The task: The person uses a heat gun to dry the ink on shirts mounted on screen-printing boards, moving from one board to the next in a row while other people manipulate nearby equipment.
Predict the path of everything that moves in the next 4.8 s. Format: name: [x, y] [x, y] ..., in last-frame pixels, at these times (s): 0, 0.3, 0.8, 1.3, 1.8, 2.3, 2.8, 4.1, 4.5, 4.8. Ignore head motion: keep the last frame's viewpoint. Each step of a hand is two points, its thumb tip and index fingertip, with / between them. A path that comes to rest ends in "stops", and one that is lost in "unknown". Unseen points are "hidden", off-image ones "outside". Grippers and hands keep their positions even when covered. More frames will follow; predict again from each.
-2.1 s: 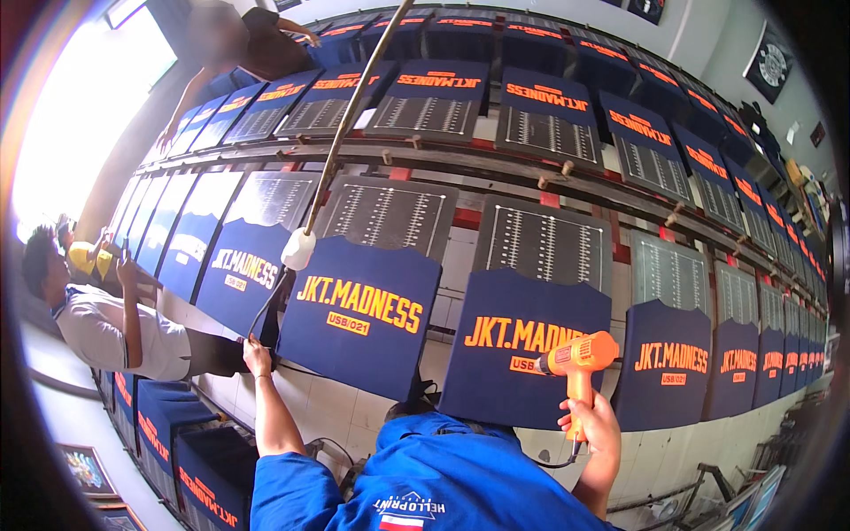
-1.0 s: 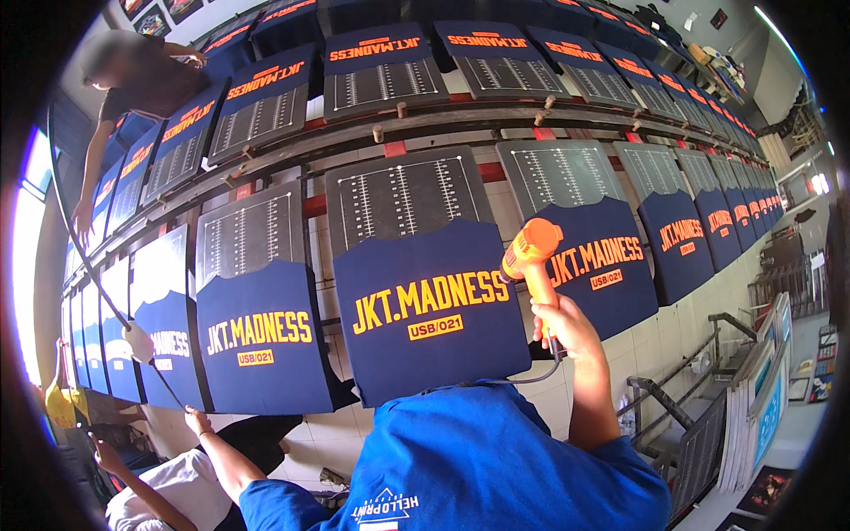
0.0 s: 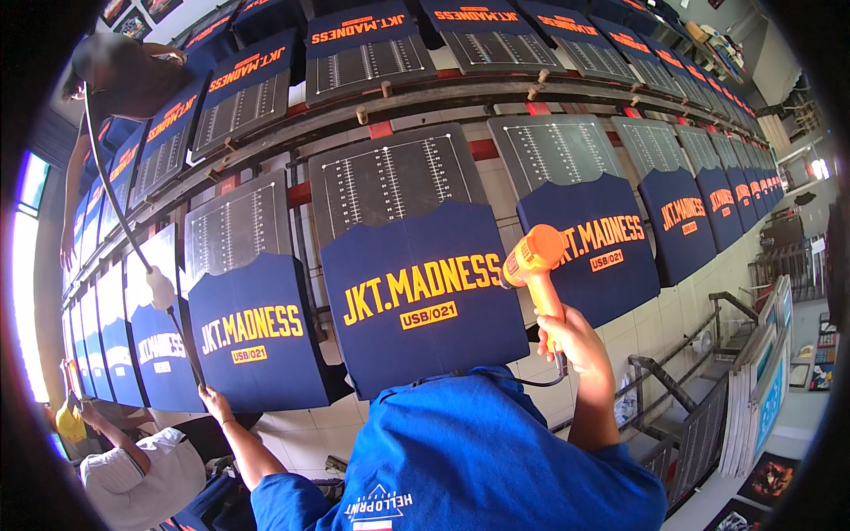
orange heat gun: [535, 259] [525, 259] [503, 248] [486, 232] [483, 256] [469, 258] [453, 230] [435, 254] [421, 268] [412, 242]
power cord with white socket: [161, 289] [176, 264] [174, 267] [164, 269] [164, 269] [164, 269] [164, 269] [164, 269] [164, 269] [175, 254]
left hand: [205, 383]/[198, 381] [208, 378]/[195, 374] [211, 381]/[190, 382] [242, 387]/[229, 396] [247, 386]/[235, 392] [247, 386]/[235, 392] [247, 385]/[235, 392] [245, 385]/[231, 388] [232, 385]/[218, 390] [221, 385]/[210, 390]
right hand: [541, 317]/[539, 317] [533, 320]/[531, 320] [517, 307]/[517, 311] [500, 288]/[499, 292] [500, 315]/[501, 316] [487, 317]/[490, 320] [471, 290]/[472, 293] [447, 318]/[453, 319] [436, 330]/[442, 331] [426, 300]/[430, 305]

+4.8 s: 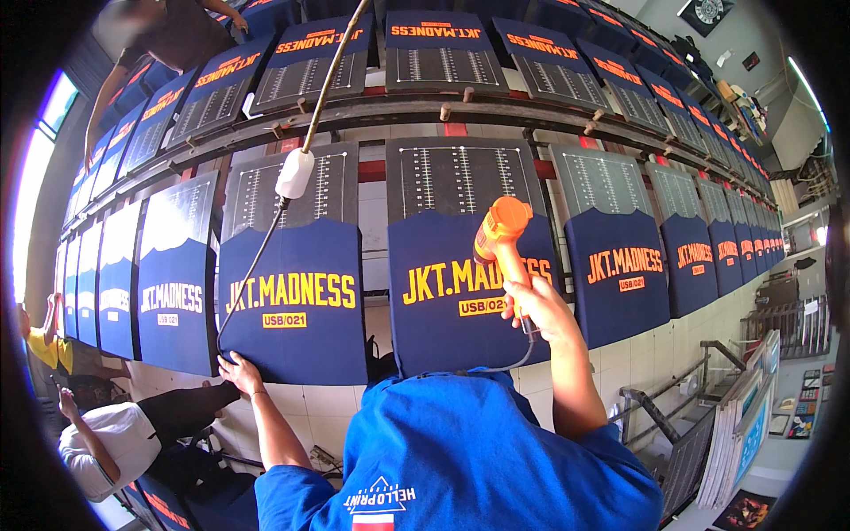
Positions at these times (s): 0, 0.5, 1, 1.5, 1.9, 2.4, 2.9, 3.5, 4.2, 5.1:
orange heat gun: [502, 231] [490, 259] [481, 247] [477, 267] [451, 263] [435, 237] [430, 253] [417, 275] [421, 239] [473, 287]
right hand: [508, 284]/[507, 290] [502, 316]/[500, 319] [497, 304]/[496, 308] [493, 325]/[495, 327] [472, 325]/[475, 326] [454, 296]/[456, 299] [450, 311]/[456, 317] [445, 335]/[451, 336] [440, 295]/[444, 298] [496, 346]/[498, 347]

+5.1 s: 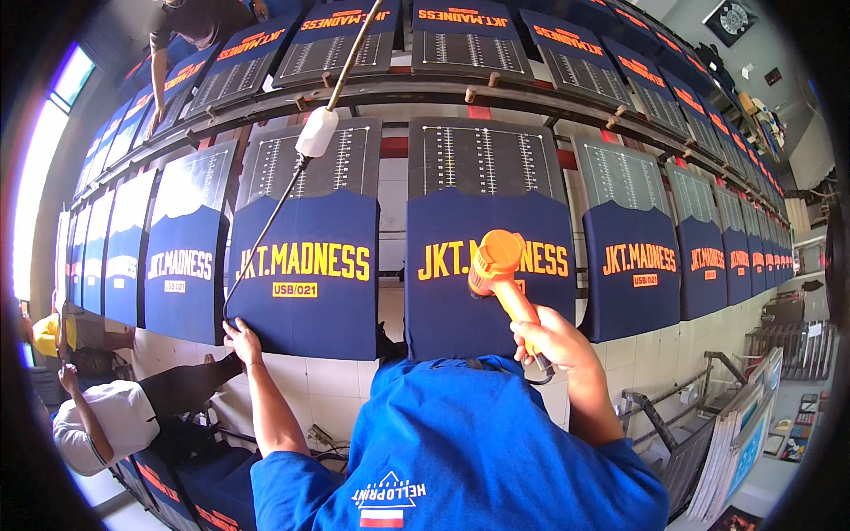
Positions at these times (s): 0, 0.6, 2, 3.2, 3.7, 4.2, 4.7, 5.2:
orange heat gun: [497, 264] [520, 264] [567, 271] [365, 221] [360, 217] [365, 235] [353, 248] [339, 233]
power cord with white socket: [316, 133] [326, 132] [326, 132] [130, 190] [205, 176] [131, 203] [171, 163] [159, 184]
left hand: [242, 321]/[228, 315] [295, 318]/[268, 319] [390, 323]/[383, 301] [133, 312]/[137, 316] [159, 306]/[161, 307] [150, 316]/[157, 323] [149, 298]/[150, 300] [148, 305]/[150, 310]
right hand: [515, 326]/[516, 329] [533, 321]/[533, 324] [572, 326]/[567, 329] [353, 273]/[361, 281] [347, 271]/[355, 275] [352, 292]/[358, 300] [340, 309]/[349, 309] [328, 291]/[338, 296]

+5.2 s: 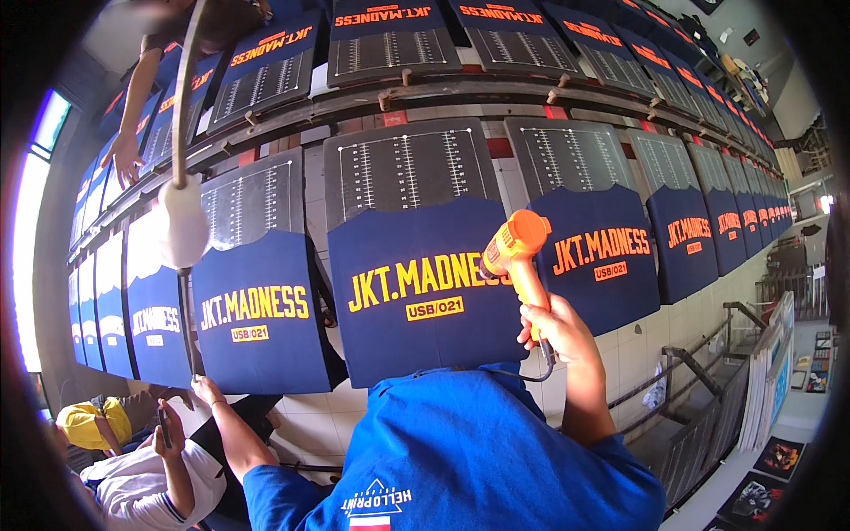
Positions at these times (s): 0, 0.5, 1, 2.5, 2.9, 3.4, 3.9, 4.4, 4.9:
orange heat gun: [515, 247] [494, 225] [508, 260] [463, 266] [444, 240] [456, 267] [435, 238] [435, 262] [432, 274]
power cord with white socket: [182, 223] [245, 168] [261, 126] [322, 133] [339, 132] [341, 129] [359, 139] [352, 126] [333, 123]
left hand: [192, 370]/[194, 374] [200, 365]/[196, 362] [211, 361]/[200, 358] stops
right hand: [524, 307]/[523, 310] [502, 286]/[500, 287] [514, 324]/[515, 323] [472, 332]/[475, 330] [456, 306]/[459, 303] [468, 330]/[471, 330] [442, 305]/[450, 304] [454, 328]/[458, 321] [446, 345]/[450, 334]

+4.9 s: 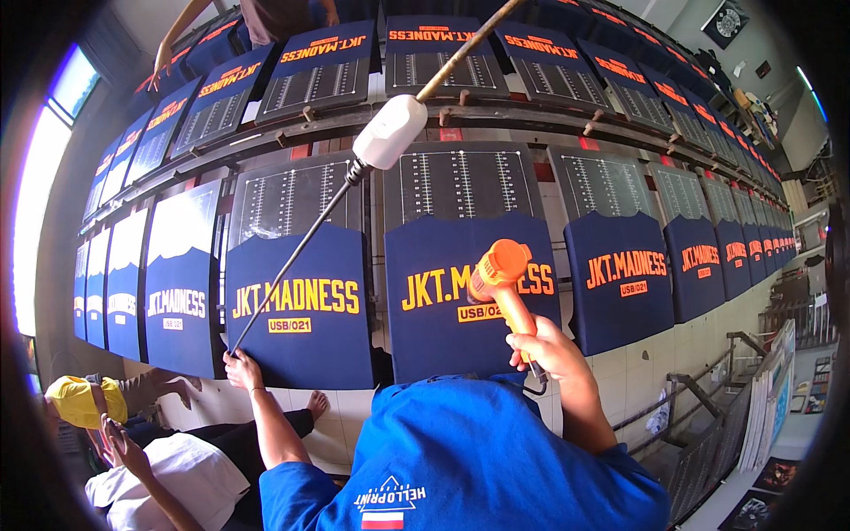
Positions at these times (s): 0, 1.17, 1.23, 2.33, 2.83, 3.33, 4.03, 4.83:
orange heat gun: [499, 273] [472, 250] [472, 254] [448, 273] [454, 241] [431, 254] [438, 277] [412, 252]
power cord with white socket: [390, 131] [420, 127] [420, 127] [459, 123] [470, 125] [475, 122] [485, 116] [484, 109]
right hand: [510, 338]/[509, 330] [487, 311]/[488, 307] [489, 316]/[490, 311] [466, 336]/[471, 335] [463, 301]/[467, 301] [450, 317]/[453, 313] [457, 340]/[462, 339] [428, 313]/[433, 310]

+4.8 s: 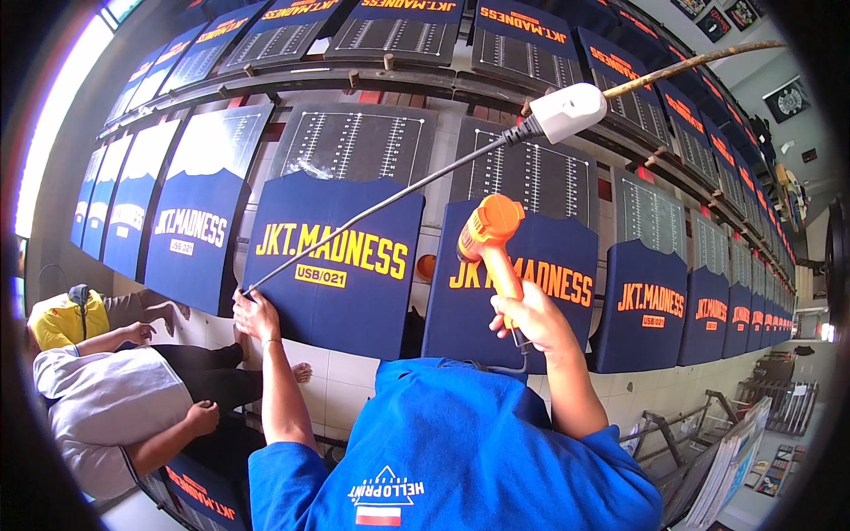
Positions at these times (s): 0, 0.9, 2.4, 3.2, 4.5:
orange heat gun: [490, 232] [545, 287] [583, 298] [568, 305] [579, 313]
power cord with white socket: [568, 113] [537, 101] [518, 94] [539, 121] [549, 115]
right hand: [494, 299]/[494, 296] [544, 350]/[543, 350] [571, 355]/[570, 353] [562, 361]/[560, 359] [576, 352]/[555, 360]

